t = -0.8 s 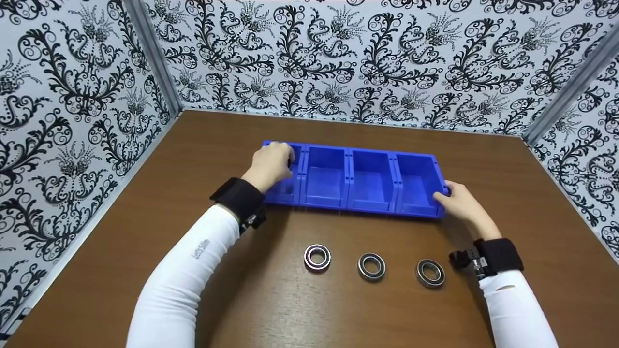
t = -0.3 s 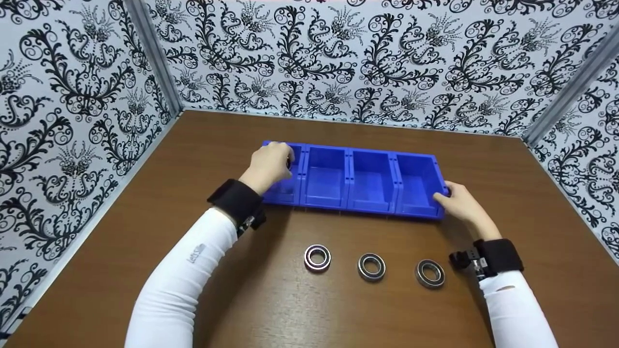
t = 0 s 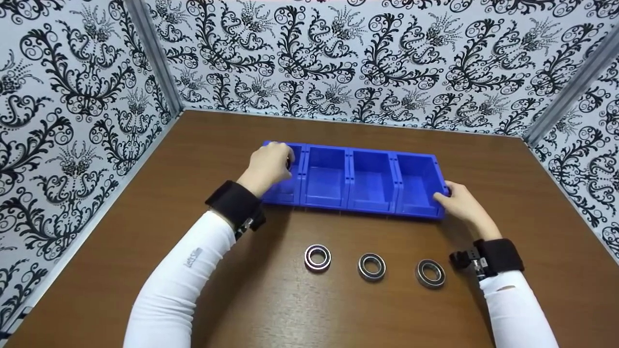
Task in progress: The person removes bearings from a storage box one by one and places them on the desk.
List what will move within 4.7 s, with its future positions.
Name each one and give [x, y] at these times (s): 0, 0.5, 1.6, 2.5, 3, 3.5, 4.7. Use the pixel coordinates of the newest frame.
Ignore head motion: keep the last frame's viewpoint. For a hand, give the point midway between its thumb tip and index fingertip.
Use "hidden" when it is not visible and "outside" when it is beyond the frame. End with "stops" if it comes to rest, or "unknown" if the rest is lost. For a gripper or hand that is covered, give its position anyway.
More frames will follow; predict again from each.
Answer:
metal ball bearing with black seal: [287, 163] [285, 166] [279, 178] [274, 188] [272, 196] [271, 204] [270, 224]
left hand: [290, 170] [288, 174] [285, 186] [280, 195] [278, 203] [278, 211] [277, 232]

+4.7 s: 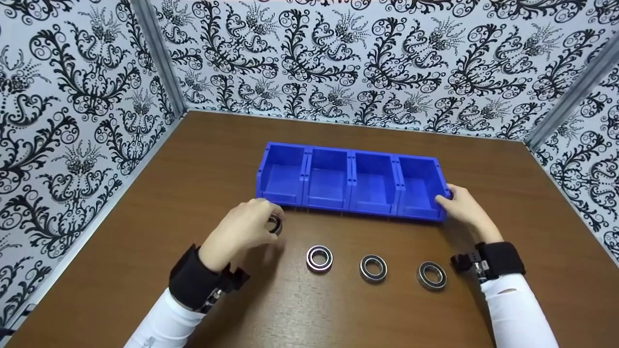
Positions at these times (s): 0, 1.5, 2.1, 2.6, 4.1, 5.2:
metal ball bearing with black seal: [273, 224] [274, 243] [275, 247] [275, 247] [274, 248] hidden
left hand: [280, 232] [278, 254] [276, 258] stops

